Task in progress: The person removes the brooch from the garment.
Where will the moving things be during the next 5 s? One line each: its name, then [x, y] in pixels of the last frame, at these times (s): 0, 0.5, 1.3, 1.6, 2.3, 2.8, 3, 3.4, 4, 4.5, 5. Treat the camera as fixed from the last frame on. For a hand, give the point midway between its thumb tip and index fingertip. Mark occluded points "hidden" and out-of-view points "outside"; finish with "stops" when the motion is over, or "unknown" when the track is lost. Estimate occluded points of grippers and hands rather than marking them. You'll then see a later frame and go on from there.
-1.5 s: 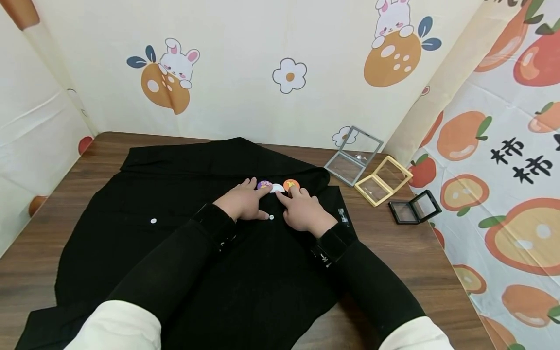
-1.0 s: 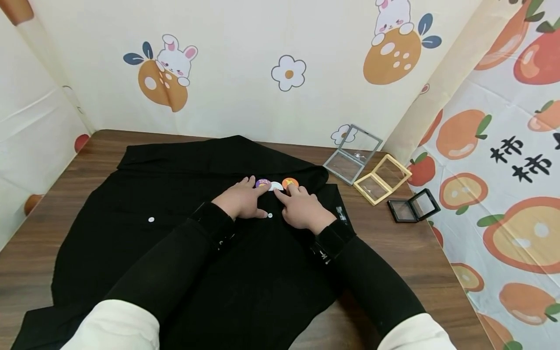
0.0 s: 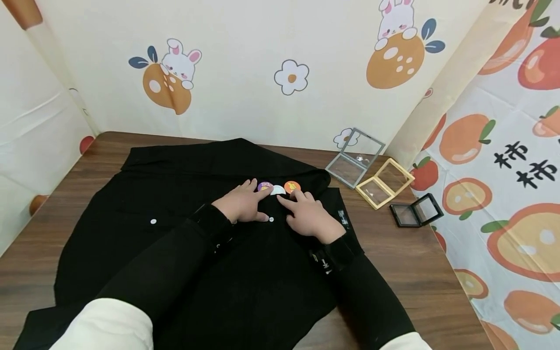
red round badge with yellow star: [278, 190] [277, 190] [280, 189] [279, 189] [274, 189] [270, 190] [267, 190] [263, 187] [262, 188] [261, 182] [266, 191]
right hand: [281, 206] [282, 206] [282, 206] [281, 206] [281, 206] [281, 206] [281, 207] [282, 212] [280, 209] [271, 184] [271, 195]

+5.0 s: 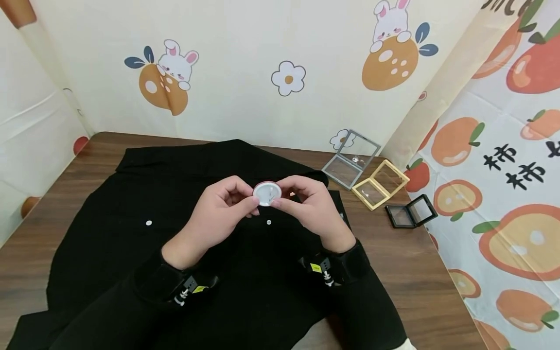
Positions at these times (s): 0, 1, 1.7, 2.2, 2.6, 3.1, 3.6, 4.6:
red round badge with yellow star: [267, 193] [268, 196] [269, 196] [268, 195] [268, 195] [267, 195] [265, 196] [274, 209]

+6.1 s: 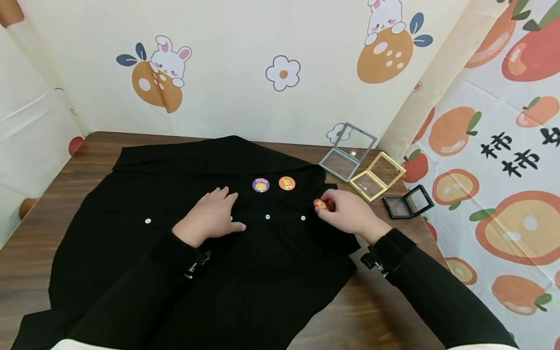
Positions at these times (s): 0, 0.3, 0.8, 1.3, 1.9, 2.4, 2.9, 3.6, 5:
red round badge with yellow star: [321, 205] [348, 189] [389, 195] [397, 199] [396, 203] stops
right hand: [320, 208] [348, 191] [387, 199] [396, 201] [401, 210] [400, 207] [396, 204] [331, 188] [291, 182]

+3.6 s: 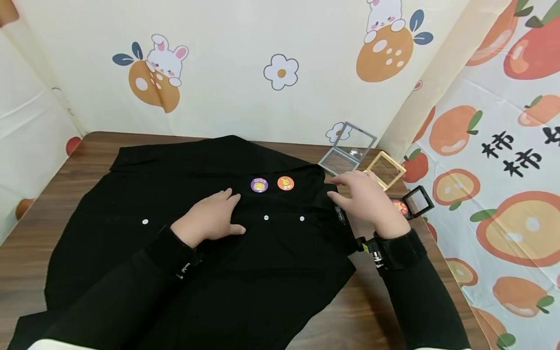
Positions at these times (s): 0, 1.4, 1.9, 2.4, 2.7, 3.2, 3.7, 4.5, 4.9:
right hand: [329, 188] [290, 182] [288, 181] [289, 177] [289, 178] [290, 173] [286, 172] [287, 179] [287, 179]

